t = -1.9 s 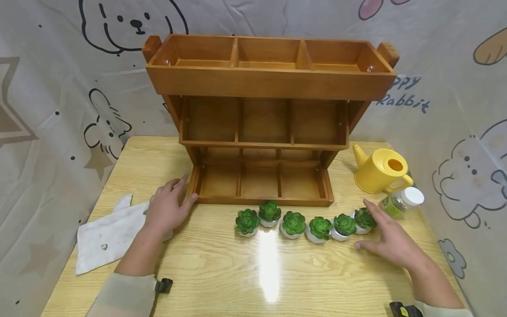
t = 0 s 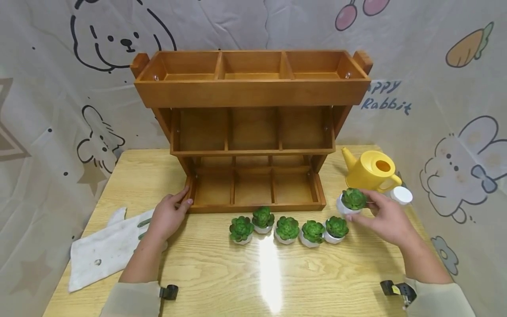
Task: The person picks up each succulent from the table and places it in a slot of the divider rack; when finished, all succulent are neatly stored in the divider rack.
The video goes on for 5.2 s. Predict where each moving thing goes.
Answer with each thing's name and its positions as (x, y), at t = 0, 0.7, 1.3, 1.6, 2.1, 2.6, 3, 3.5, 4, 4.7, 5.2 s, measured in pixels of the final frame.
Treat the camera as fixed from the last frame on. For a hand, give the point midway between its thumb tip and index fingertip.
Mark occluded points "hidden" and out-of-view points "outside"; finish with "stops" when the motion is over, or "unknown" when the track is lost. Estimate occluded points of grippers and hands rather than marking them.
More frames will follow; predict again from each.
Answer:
green succulent in white pot: (352, 203) (339, 184) (327, 170) (324, 157) (317, 139) (309, 133) (305, 135) stops
right hand: (347, 203) (336, 186) (325, 172) (322, 160) (315, 142) (310, 137) (305, 137) (306, 138) (309, 141) (321, 148) (332, 165)

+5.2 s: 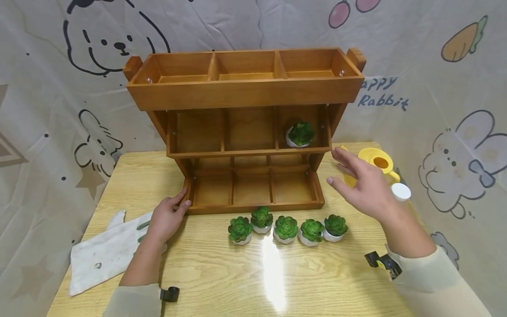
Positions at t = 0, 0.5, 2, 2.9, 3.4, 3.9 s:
green succulent in white pot: (334, 228) (334, 228) (335, 229) (335, 229) (335, 221) (332, 214)
right hand: (328, 163) (333, 185) (326, 224) (327, 226) (329, 220) (326, 213)

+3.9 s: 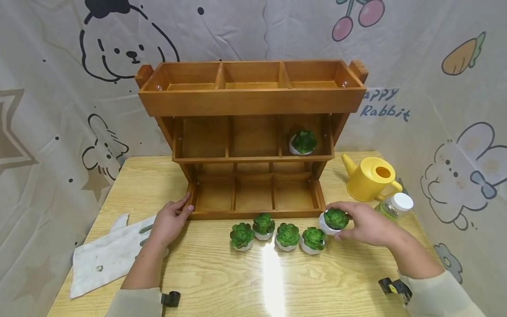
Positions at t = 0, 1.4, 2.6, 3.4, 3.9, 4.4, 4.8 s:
green succulent in white pot: (334, 221) (318, 195) (278, 159) (261, 145) (255, 146) stops
right hand: (328, 221) (312, 197) (277, 162) (261, 146) (255, 142) stops

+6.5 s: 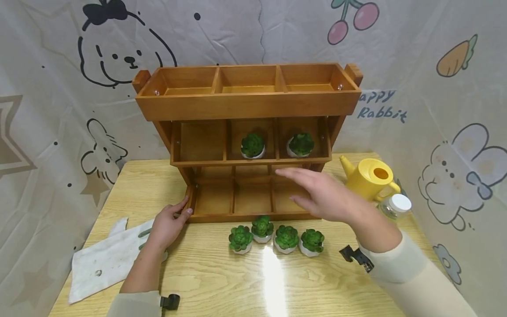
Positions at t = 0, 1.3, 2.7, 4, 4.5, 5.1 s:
green succulent in white pot: (311, 242) (311, 242) (312, 241) (309, 226) (300, 219) (286, 210)
right hand: (282, 185) (302, 227) (307, 240) (304, 226) (296, 219) (282, 211)

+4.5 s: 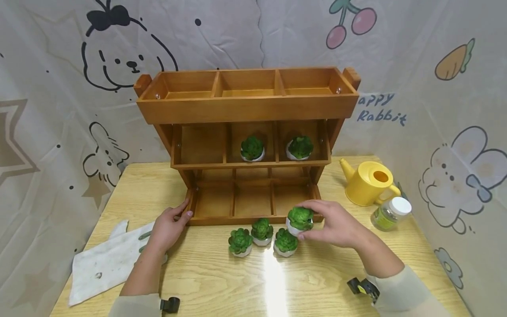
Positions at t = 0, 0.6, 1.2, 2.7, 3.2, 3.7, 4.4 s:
green succulent in white pot: (299, 221) (285, 212) (264, 199) (212, 165) (206, 155) (204, 150) (199, 150)
right hand: (295, 221) (281, 213) (261, 200) (210, 166) (204, 156) (203, 149) (199, 150)

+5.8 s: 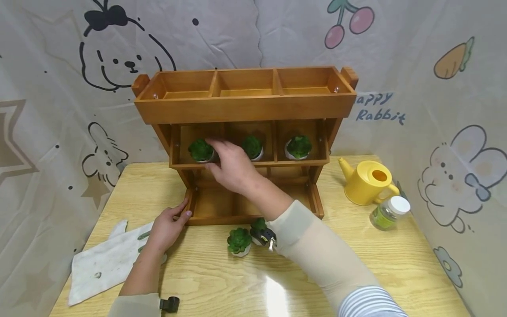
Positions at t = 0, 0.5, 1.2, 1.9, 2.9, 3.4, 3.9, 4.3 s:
right hand: (207, 152) (212, 161) (226, 176) (241, 196) (261, 217) (273, 228) (276, 236) (278, 238)

